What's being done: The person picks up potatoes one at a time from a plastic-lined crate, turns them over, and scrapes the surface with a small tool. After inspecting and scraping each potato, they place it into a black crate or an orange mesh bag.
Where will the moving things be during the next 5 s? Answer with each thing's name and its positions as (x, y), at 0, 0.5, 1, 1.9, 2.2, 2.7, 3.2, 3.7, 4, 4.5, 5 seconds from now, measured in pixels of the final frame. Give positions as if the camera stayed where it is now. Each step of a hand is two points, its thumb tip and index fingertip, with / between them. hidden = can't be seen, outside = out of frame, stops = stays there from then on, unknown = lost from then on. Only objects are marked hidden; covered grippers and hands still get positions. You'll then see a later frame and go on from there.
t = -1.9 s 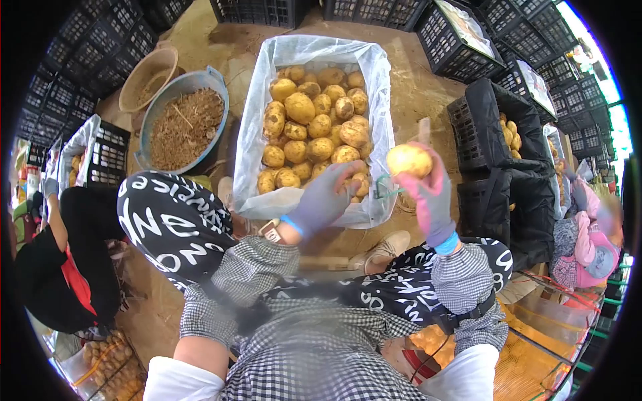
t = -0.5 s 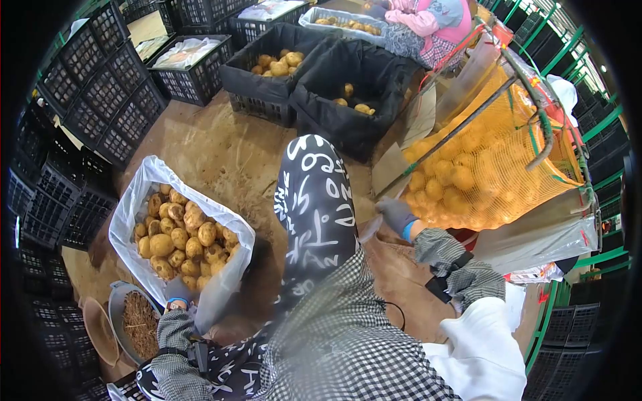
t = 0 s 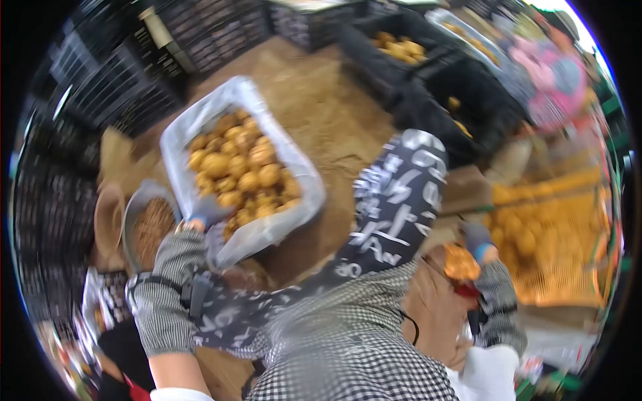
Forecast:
small scraper blade with green cord: (448, 225) (273, 126) (231, 160) (227, 145) (219, 162) (219, 158) (218, 154) (239, 127) (228, 138) (248, 144) (246, 138)
roundish yellow potato with brown marks: hidden (257, 185) (245, 191) (226, 174) (233, 180) (237, 187) (226, 177) (229, 174) (237, 169) (242, 173) (239, 175)
left hand: (236, 208)/(222, 210) (231, 198)/(254, 185) (226, 173)/(249, 177) (229, 175)/(222, 164) (251, 193)/(220, 168) (237, 200)/(218, 173) (240, 193)/(215, 164) (245, 186)/(218, 159) (254, 189)/(221, 154) (258, 185)/(233, 157) (219, 168)/(230, 156)
right hand: (462, 237)/(460, 228) (291, 166)/(279, 142) (244, 191)/(240, 165) (238, 171)/(234, 150) (228, 182)/(226, 167) (244, 173)/(242, 164) (229, 151)/(226, 145) (252, 145)/(247, 136) (235, 184)/(234, 152) (248, 158)/(247, 158) (240, 173)/(244, 159)

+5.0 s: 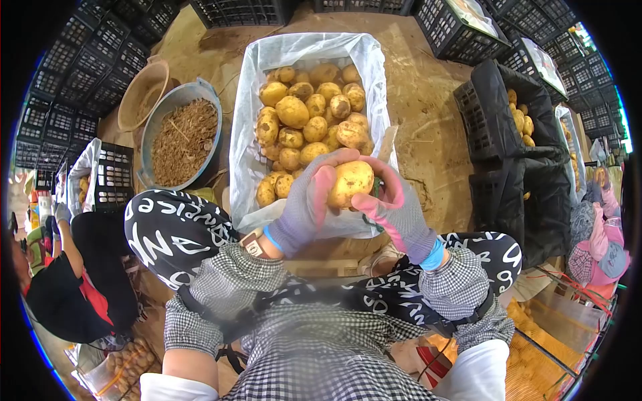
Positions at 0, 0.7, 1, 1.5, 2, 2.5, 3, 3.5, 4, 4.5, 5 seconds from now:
small scraper blade with green cord: (386, 146) (380, 156) (381, 124) (353, 160) (345, 165) (385, 144) (351, 143) (387, 143) (400, 134) (502, 180) (528, 197)
roundish yellow potato with brown marks: (350, 183) (349, 196) (345, 190) (342, 189) (337, 182) (332, 179) (345, 192) (348, 190) (363, 167) (412, 178) (540, 208)
left hand: (336, 166)/(346, 145) (336, 162)/(359, 186) (329, 159)/(356, 175) (342, 211)/(340, 164) (321, 154)/(353, 170) (322, 156)/(355, 167) (334, 163)/(347, 174) (337, 162)/(351, 175) (362, 195)/(345, 135) (346, 165)/(350, 139) (297, 108)/(273, 98)
right hand: (361, 194)/(360, 160) (363, 180)/(364, 174) (386, 165)/(384, 136) (375, 182)/(361, 158) (367, 189)/(354, 162) (394, 167)/(387, 143) (356, 185)/(354, 165) (376, 173)/(371, 163) (375, 187)/(382, 149) (418, 183)/(415, 158) (544, 200)/(539, 197)

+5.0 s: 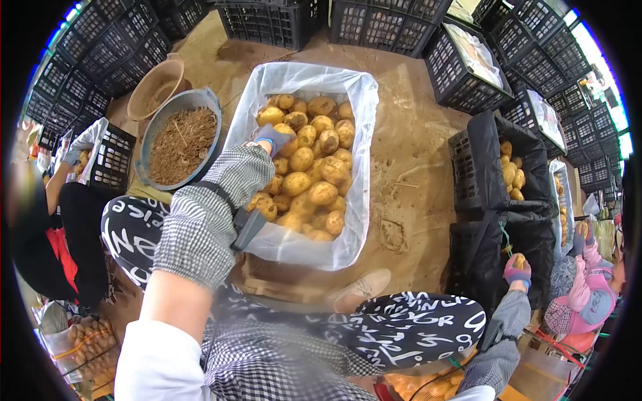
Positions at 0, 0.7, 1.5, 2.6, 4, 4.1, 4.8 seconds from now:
small scraper blade with green cord: (509, 251) (339, 221) (346, 162) (344, 162) (416, 157) (410, 156) (341, 148)
large smooth oval potato: (284, 138) (321, 188) (321, 192) (313, 192) hidden hidden hidden
long potato with dirt patches: (255, 149) (255, 149) (255, 149) (255, 149) (263, 144) (264, 144) (313, 180)
left hand: (288, 136)/(268, 123) (323, 213)/(316, 153) (301, 180)/(320, 167) (306, 209)/(316, 163) (260, 151)/(266, 135) (260, 150)/(265, 129) (291, 152)/(317, 158)
right hand: (524, 255)/(519, 252) (354, 196)/(332, 181) (327, 221)/(338, 177) (325, 215)/(343, 175) (440, 178)/(422, 162) (432, 178)/(415, 163) (323, 213)/(339, 163)

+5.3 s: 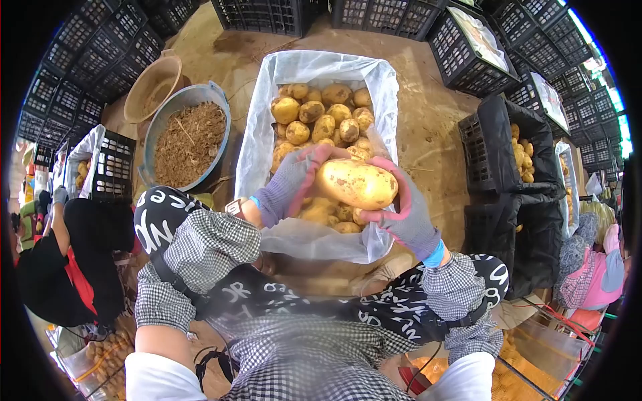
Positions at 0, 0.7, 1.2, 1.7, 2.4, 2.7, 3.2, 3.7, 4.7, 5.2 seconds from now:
small scraper blade with green cord: (377, 143) (389, 140) (416, 147) (393, 157) (392, 154) (383, 158) (372, 167) (358, 175) (368, 163) (353, 169)
long potato with dirt patches: (356, 183) (363, 172) (356, 164) (358, 167) (357, 173) (353, 176) (345, 185) (337, 192) (348, 178) (358, 173)
left hand: (334, 147)/(346, 153) (352, 179)/(348, 134) (348, 178)/(344, 143) (357, 190)/(348, 148) (352, 189)/(353, 150) (350, 194)/(354, 152) (344, 194)/(345, 164) (342, 192)/(340, 170) (353, 201)/(351, 161) (358, 194)/(356, 157)
right hand: (363, 216)/(375, 161) (364, 211)/(388, 151) (425, 172)/(429, 141) (400, 180)/(394, 148) (399, 180)/(394, 151) (391, 185)/(384, 157) (382, 187)/(373, 164) (376, 189)/(365, 170) (377, 186)/(372, 158) (371, 189)/(369, 161)

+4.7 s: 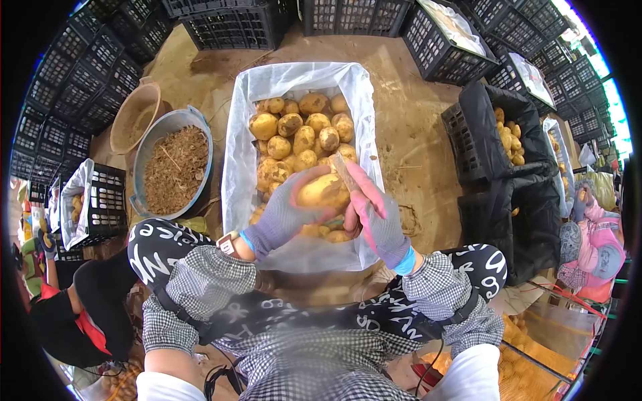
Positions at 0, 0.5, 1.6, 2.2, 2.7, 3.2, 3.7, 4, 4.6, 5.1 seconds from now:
small scraper blade with green cord: (344, 173) (329, 182) (350, 176) (350, 173) (359, 173) (331, 183) (339, 180) (326, 190) hidden hidden
long potato with dirt patches: (325, 191) (334, 186) (328, 182) (324, 183) (322, 182) (324, 185) (327, 187) (324, 198) (345, 188) (342, 191)
left hand: (333, 214)/(328, 174) (336, 207)/(332, 169) (325, 205)/(318, 155) (318, 207)/(319, 162) (320, 206)/(310, 162) (308, 179)/(317, 170) (307, 183)/(323, 178) (303, 187)/(318, 184) (340, 226)/(319, 150) (336, 225)/(320, 153)
right hand: (355, 197)/(349, 168) (349, 200)/(346, 172) (358, 194)/(354, 170) (362, 191)/(354, 170) (369, 191)/(362, 167) (352, 204)/(346, 176) (351, 206)/(345, 178) (346, 218)/(338, 184) (353, 216)/(358, 162) (380, 191)/(361, 161)

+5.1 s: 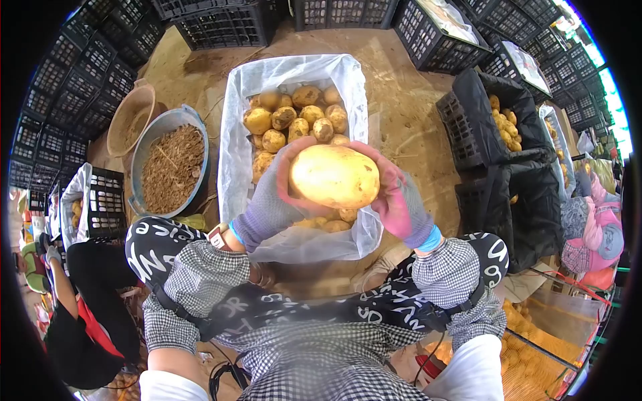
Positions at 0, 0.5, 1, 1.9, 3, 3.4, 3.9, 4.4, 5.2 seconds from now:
small scraper blade with green cord: hidden hidden (344, 143) (497, 99) (361, 133) (342, 130) (326, 140) (332, 147) (495, 106)
long potato with dirt patches: (334, 176) (328, 174) (324, 187) hidden hidden hidden hidden hidden hidden
round speckled yellow potato: (274, 140) (274, 140) (274, 140) (274, 138) (331, 165) (324, 165) (325, 175) (329, 183) (521, 94)
left hand: (330, 212)/(311, 140) (317, 205)/(310, 141) (322, 197)/(316, 160) (286, 143)/(268, 142) (329, 185)/(331, 138) (315, 155)/(335, 152) (307, 152)/(339, 170) (316, 159)/(343, 178) (268, 156)/(268, 147)
right hand: (371, 173)/(353, 146) (360, 193)/(342, 152) (336, 213)/(338, 159) (522, 93)/(506, 80) (336, 195)/(348, 142) (336, 192)/(333, 144) (330, 184)/(331, 152) (344, 179)/(337, 165) (519, 113)/(505, 100)

